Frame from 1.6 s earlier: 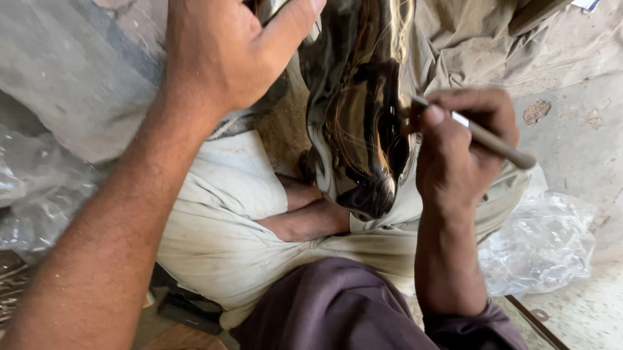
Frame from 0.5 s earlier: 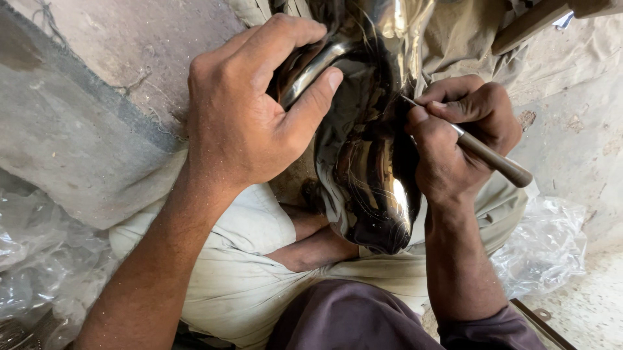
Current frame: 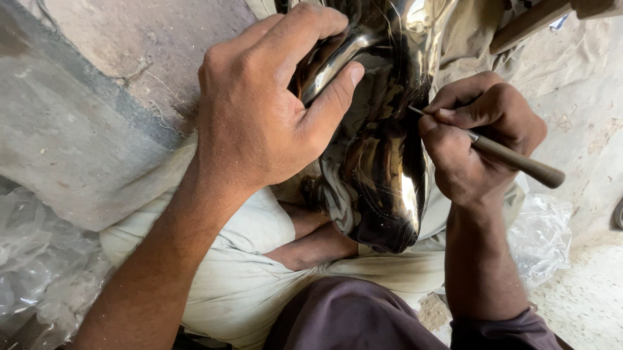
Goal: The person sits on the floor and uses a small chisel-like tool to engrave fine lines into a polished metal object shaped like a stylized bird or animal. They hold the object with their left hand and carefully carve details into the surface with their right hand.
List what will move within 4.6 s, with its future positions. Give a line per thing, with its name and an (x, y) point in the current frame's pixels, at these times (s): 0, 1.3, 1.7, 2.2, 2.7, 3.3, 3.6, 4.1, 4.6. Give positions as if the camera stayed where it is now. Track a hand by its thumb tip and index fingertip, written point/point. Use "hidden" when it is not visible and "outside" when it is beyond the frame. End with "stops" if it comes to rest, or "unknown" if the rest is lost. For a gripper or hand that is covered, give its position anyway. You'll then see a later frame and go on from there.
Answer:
polished metal bird sculpture: (387, 102) (359, 84) (353, 90) (356, 104) (352, 105) (352, 98) (349, 93) (356, 95) (432, 88)
wooden-handled engraving chisel: (487, 145) (446, 171) (441, 176) (447, 184) (427, 200) (424, 194) (418, 194) (450, 190) (529, 122)
left hand: (348, 70)/(335, 37) (332, 66)/(320, 16) (333, 66)/(317, 14) (336, 73)/(322, 13) (339, 69)/(321, 9) (329, 74)/(315, 17) (328, 75)/(311, 12) (329, 75)/(324, 9) (354, 69)/(364, 23)
right hand: (434, 116)/(455, 124) (412, 124)/(434, 139) (399, 131)/(421, 144) (388, 146)/(412, 154) (386, 157)/(405, 167) (379, 155)/(397, 165) (364, 166)/(386, 169) (395, 176)/(405, 178) (490, 122)/(496, 119)

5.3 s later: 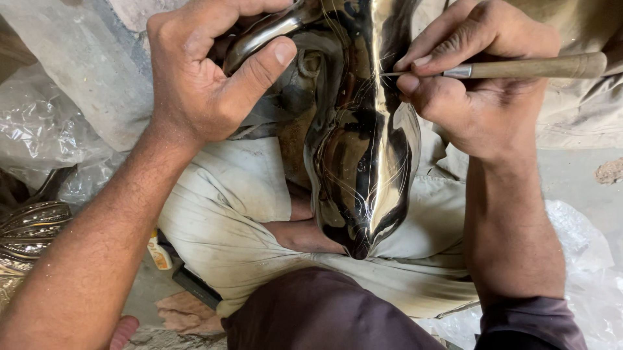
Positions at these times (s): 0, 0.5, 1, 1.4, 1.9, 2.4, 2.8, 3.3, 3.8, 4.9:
polished metal bird sculpture: (365, 83) (369, 89) (370, 88) (368, 87) (375, 85) (376, 88) (373, 91) (373, 91) (372, 90) (300, 136)
wooden-handled engraving chisel: (494, 70) (496, 62) (494, 69) (485, 75) (487, 83) (477, 98) (477, 102) (472, 114) (474, 129) (506, 223)
left hand: (269, 53)/(274, 15) (273, 56)/(277, 24) (274, 56)/(277, 24) (268, 54)/(274, 22) (271, 50)/(278, 16) (271, 51)/(274, 21) (266, 48)/(268, 21) (267, 50)/(266, 28) (266, 52)/(262, 36) (216, 65)/(208, 39)
right hand: (412, 68)/(432, 64) (410, 73)/(423, 75) (416, 77)/(431, 80) (414, 81)/(431, 86) (426, 92)/(441, 94) (420, 103)/(439, 108) (420, 111)/(435, 117) (423, 118)/(437, 127) (427, 129)/(439, 138) (481, 195)/(486, 197)

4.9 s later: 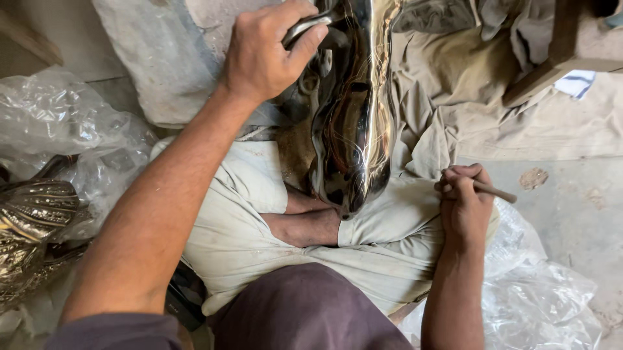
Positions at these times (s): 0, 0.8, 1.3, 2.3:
polished metal bird sculpture: (355, 83) (351, 89) (360, 95) (363, 69)
wooden-handled engraving chisel: (477, 186) (460, 180) (458, 182) (427, 129)
right hand: (456, 168)/(460, 169) (440, 168)/(441, 166) (437, 169)/(439, 169) (409, 120)/(416, 116)

